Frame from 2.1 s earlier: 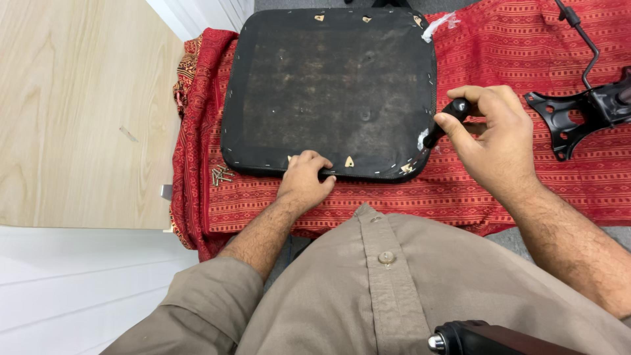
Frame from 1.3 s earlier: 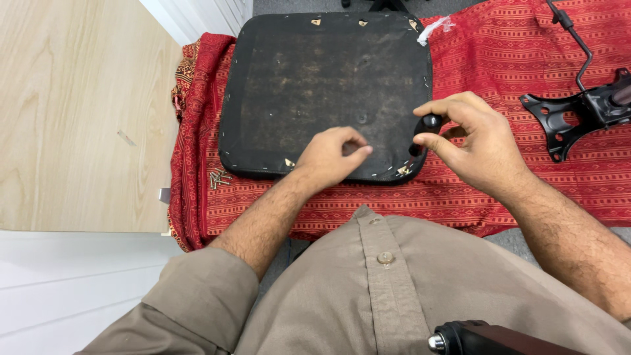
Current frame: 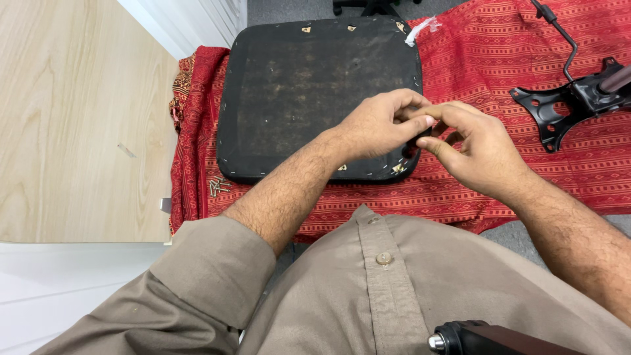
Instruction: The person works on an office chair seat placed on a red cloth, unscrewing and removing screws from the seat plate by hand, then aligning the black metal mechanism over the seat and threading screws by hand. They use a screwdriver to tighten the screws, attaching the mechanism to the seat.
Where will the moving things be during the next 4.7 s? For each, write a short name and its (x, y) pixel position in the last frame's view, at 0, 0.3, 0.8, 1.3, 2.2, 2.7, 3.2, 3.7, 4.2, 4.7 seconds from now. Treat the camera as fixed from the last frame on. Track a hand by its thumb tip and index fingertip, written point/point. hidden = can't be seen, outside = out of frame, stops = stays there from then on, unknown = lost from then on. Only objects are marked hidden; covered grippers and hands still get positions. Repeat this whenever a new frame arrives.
left hand: (431, 121)/(429, 108) (433, 120)/(419, 121) (429, 124)/(411, 123) (430, 127)/(414, 121) (421, 127)/(410, 122) (422, 130)/(407, 121) (421, 129)/(415, 107) (423, 129)/(414, 118) (418, 130)/(414, 117) (425, 128)/(419, 114)
right hand: (417, 145)/(418, 117) (414, 139)/(435, 116) (412, 146)/(431, 114) (413, 148)/(431, 115) (411, 139)/(424, 115) (409, 140)/(414, 112) (416, 139)/(420, 105) (417, 144)/(415, 114) (411, 141)/(425, 118) (416, 142)/(418, 113)

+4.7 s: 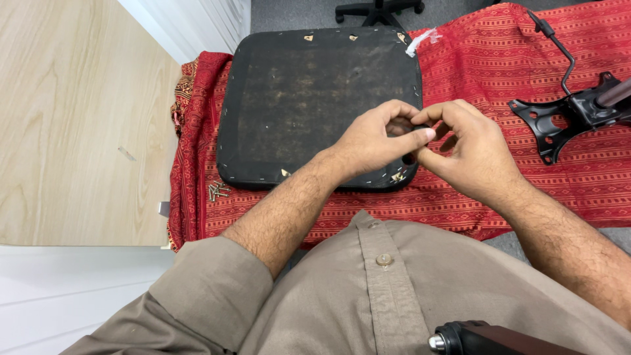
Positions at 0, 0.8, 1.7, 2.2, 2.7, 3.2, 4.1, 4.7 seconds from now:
left hand: (426, 136)/(420, 122) (421, 129)/(413, 118) (427, 138)/(419, 126) (425, 137)/(419, 124) (427, 135)/(426, 122) (428, 133)/(429, 116) (427, 126)/(428, 112) (428, 132)/(422, 121)

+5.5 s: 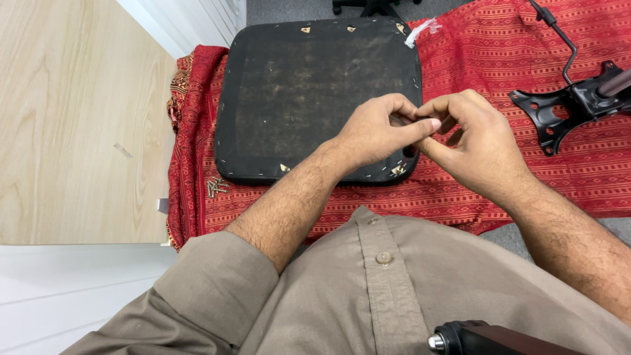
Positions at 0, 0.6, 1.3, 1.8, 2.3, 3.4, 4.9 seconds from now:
left hand: (434, 126)/(419, 124) (429, 120)/(418, 107) (435, 122)/(425, 112) (434, 114)/(426, 104) (431, 121)/(423, 127) (437, 125)/(421, 125) (434, 121)/(426, 117)

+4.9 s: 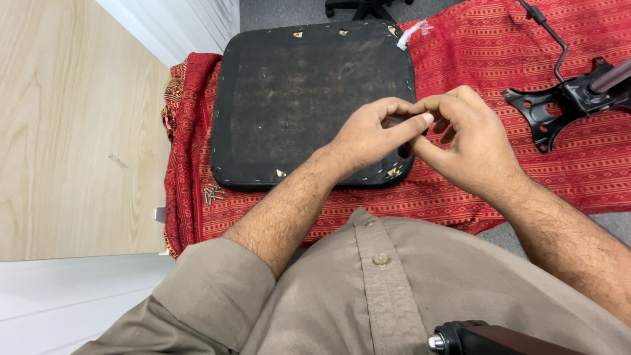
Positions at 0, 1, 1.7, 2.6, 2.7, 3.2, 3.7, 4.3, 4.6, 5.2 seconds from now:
left hand: (426, 122)/(419, 118) (427, 120)/(409, 117) (426, 127)/(416, 122) (425, 131)/(405, 133) (427, 122)/(415, 107) (423, 123)/(418, 112) (424, 117)/(417, 111) (424, 129)/(414, 121) (424, 123)/(420, 113) (424, 129)/(411, 121)

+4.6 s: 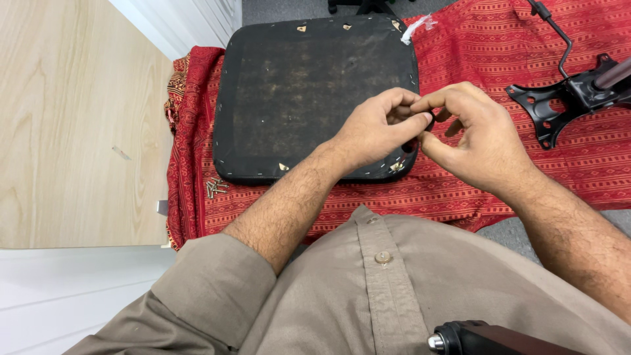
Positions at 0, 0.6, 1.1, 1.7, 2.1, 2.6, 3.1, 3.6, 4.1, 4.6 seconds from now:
right hand: (420, 135)/(418, 108) (417, 137)/(424, 109) (422, 136)/(418, 111) (415, 136)/(428, 100) (412, 138)/(418, 108) (417, 136)/(419, 107) (416, 135)/(418, 107) (419, 136)/(417, 107) (423, 134)/(423, 101) (423, 135)/(425, 104)

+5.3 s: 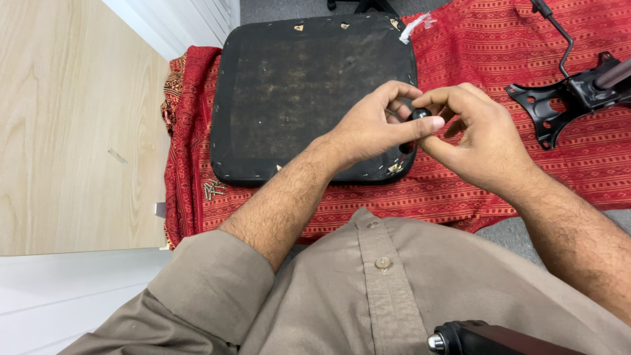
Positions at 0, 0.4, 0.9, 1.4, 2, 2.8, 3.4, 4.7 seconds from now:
left hand: (433, 125)/(420, 99) (432, 126)/(422, 104) (429, 117)/(426, 104) (428, 120)/(429, 107) (431, 133)/(423, 113) (432, 125)/(428, 101) (432, 129)/(424, 111) (429, 129)/(426, 101)

